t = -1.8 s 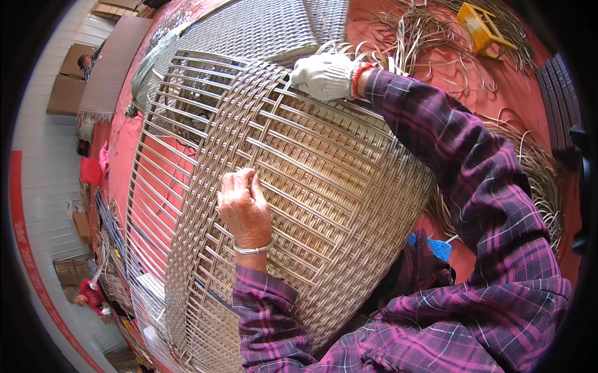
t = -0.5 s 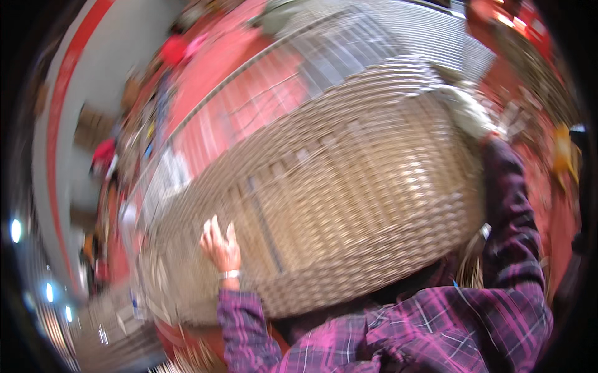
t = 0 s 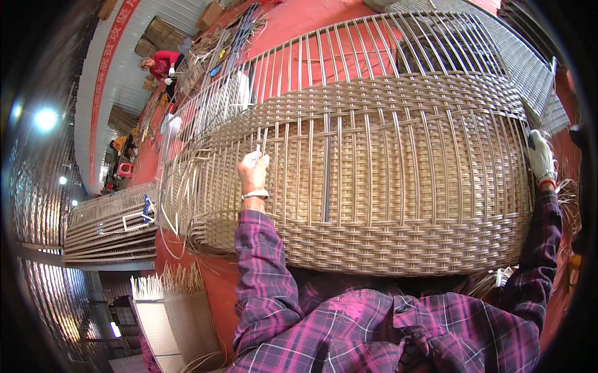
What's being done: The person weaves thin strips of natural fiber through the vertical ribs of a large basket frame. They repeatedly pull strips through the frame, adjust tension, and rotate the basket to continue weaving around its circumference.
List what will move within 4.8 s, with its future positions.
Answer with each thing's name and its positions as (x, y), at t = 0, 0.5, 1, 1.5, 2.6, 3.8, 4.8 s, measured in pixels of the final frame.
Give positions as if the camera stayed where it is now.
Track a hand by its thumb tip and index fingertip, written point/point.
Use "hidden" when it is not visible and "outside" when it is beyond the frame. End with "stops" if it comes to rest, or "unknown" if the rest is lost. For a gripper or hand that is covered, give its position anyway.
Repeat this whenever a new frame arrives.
thin tan weaving strip: (304, 137) (377, 122) (393, 124) (409, 115) (433, 132) (400, 160) (387, 135)
left hand: (265, 155)/(261, 152) (272, 137)/(270, 129) (274, 141)/(271, 135) (302, 166)/(297, 151) (282, 213)/(278, 215) (286, 205)/(283, 210) (287, 201)/(281, 211)
right hand: (528, 147)/(532, 138) (545, 167)/(549, 164) (543, 167)/(546, 160) (539, 157)/(540, 157) (546, 124)/(545, 118) (535, 103)/(539, 105) (529, 111)/(528, 108)

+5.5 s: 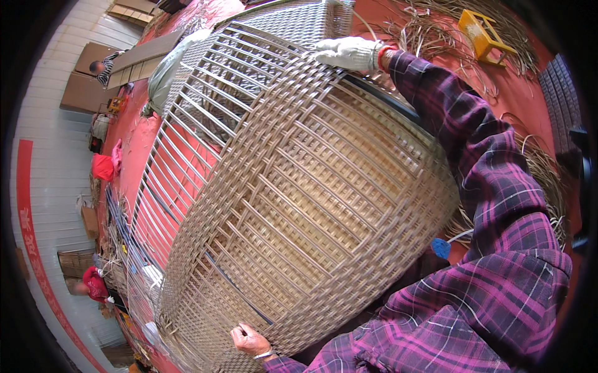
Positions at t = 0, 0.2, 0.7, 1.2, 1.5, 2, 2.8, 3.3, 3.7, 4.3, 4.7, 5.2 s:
thin tan weaving strip: (250, 203) (255, 181) (247, 220) (243, 202) (211, 245) (194, 272) (181, 308) (180, 310) (177, 316) (180, 304) (182, 303) hidden
left hand: (240, 323)/(246, 332) (239, 320)/(243, 330) (252, 277)/(242, 271) (235, 217)/(229, 215) (222, 275)/(215, 272) (209, 252)/(207, 249) (194, 293)/(187, 288) (186, 307)/(183, 303) (182, 316)/(178, 314) (184, 301)/(181, 302) (186, 303)/(183, 301) (237, 343)/(230, 339)
right hand: (315, 58)/(316, 50) (359, 74)/(354, 56) (288, 175)/(280, 172) (265, 166)/(257, 166) (241, 194)/(236, 200) (215, 231)/(213, 230) (211, 276)/(207, 276) (210, 281)/(202, 281) (209, 283)/(199, 283) (209, 281)/(197, 281) (208, 278)/(200, 277) (239, 325)/(213, 324)

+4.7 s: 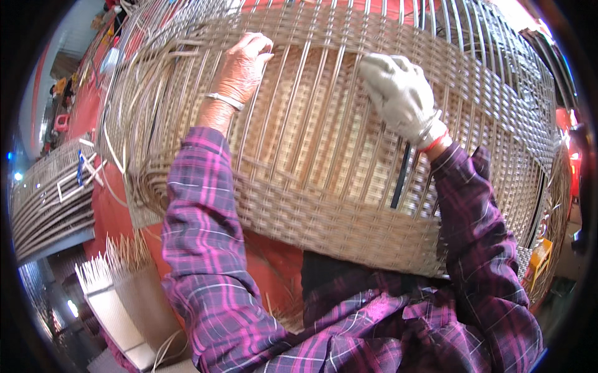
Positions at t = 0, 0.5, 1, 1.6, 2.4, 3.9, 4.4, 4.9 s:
left hand: (269, 54)/(269, 49) (252, 165)/(252, 150) (211, 144)/(208, 133) (190, 139)/(187, 130) (450, 235)/(470, 211) (564, 179)/(560, 182) unknown
right hand: (370, 84)/(363, 70) (328, 160)/(320, 121) (288, 235)/(267, 182) (340, 246)/(334, 207) (516, 250)/(516, 240) (563, 264)/(563, 255) unknown

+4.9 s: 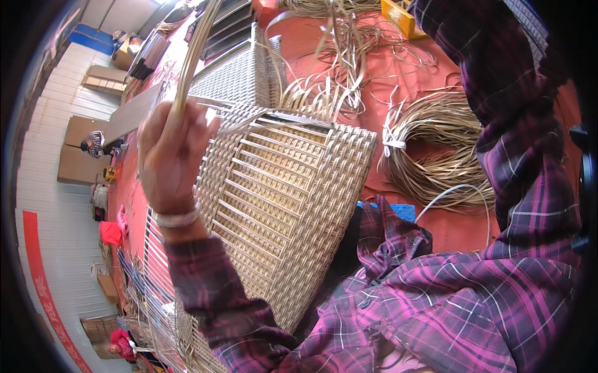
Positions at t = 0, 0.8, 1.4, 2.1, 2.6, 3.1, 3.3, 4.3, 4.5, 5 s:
bunch of long tan weaving strips: (194, 56) (372, 95) (337, 121) (422, 202) (257, 129) (309, 153) (353, 158) (214, 187) (236, 196) (260, 138)
left hand: (178, 112)/(191, 112) (222, 224)/(226, 230) (215, 237)/(219, 233) (195, 232)/(202, 234) (206, 194)/(213, 193) (249, 226)/(252, 228) (249, 236)/(252, 240) (209, 185)/(243, 140) (225, 180)/(250, 148) (214, 214)/(221, 209)

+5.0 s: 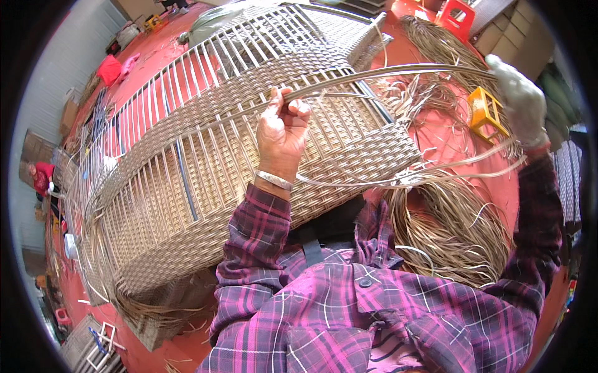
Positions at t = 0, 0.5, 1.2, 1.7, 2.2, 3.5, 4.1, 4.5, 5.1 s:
bunch of long tan weaving strips: (383, 73) (391, 97) (346, 132) (341, 134) (369, 161) (375, 115) (377, 105) (364, 122) (360, 113)
left hand: (271, 90)/(284, 90) (287, 93)/(300, 94) (330, 121)/(329, 117) (315, 121)/(318, 111) (361, 166)/(369, 158) (374, 114)/(372, 118) (350, 118)/(349, 114) (362, 120)/(360, 123) (343, 119)/(336, 111)
right hand: (505, 79)/(496, 61) (553, 127)/(552, 111) (364, 144)/(358, 146) (356, 144)/(350, 141) (375, 169)/(366, 164) (379, 114)/(376, 112) (380, 115)/(379, 115) (368, 120)/(365, 121) (365, 127)/(360, 124)

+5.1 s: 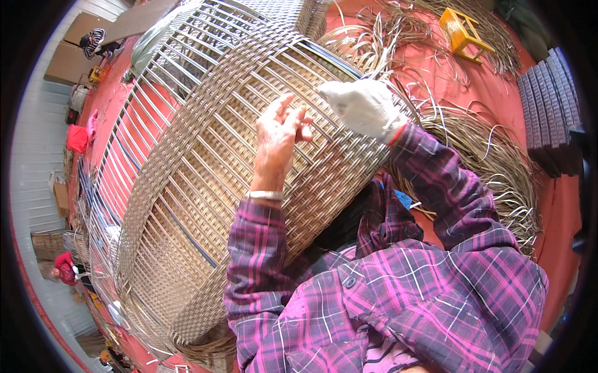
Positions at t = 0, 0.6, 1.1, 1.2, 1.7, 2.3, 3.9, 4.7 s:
bunch of long tan weaving strips: (320, 91) (303, 121) (293, 123) (297, 119) (262, 150) (274, 143) (231, 187) (224, 200)
left hand: (303, 108)/(294, 99) (287, 130)/(283, 135) (290, 119)/(291, 117) (296, 120)/(297, 122) (256, 160)/(249, 146) (263, 153)/(261, 160) (232, 197)/(227, 187) (222, 205)/(220, 198)
right hand: (332, 105)/(326, 104) (305, 103)/(298, 86) (305, 120)/(302, 122) (306, 120)/(302, 120) (274, 149)/(269, 146) (272, 127)/(267, 114) (242, 184)/(236, 180) (234, 200)/(226, 196)

